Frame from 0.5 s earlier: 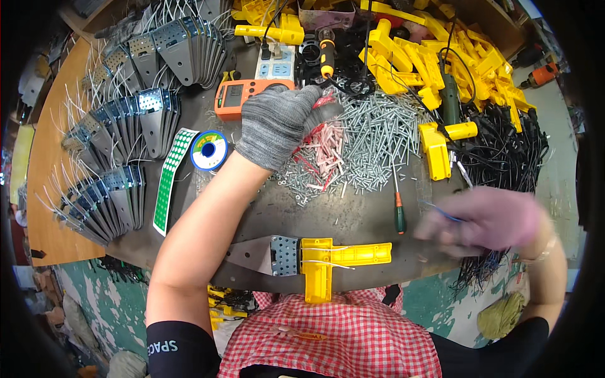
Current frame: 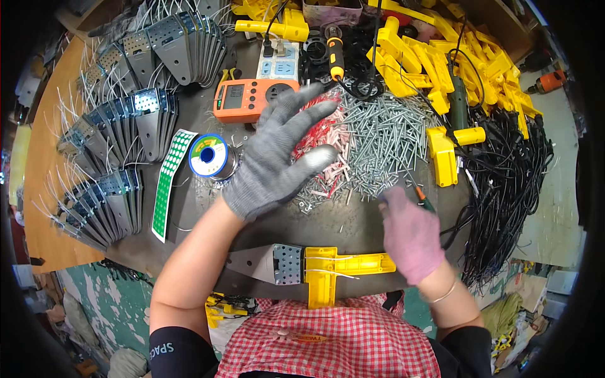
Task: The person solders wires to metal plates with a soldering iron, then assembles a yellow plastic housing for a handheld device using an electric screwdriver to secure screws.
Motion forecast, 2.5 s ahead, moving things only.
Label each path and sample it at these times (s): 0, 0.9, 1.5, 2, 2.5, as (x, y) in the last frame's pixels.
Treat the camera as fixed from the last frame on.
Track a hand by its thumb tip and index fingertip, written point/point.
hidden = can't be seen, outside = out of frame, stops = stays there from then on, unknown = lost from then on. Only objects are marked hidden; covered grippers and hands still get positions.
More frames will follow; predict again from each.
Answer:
green and orange screwdriver: (420, 194) (430, 185) stops
left hand: (333, 162)/(331, 109) (331, 230)/(337, 212) (330, 230)/(333, 220) (346, 253)/(355, 239) (326, 183)/(336, 171)
right hand: (386, 207)/(388, 199) (359, 223)/(361, 219) (355, 228)/(354, 223) (361, 231)/(358, 226) (379, 201)/(377, 213)

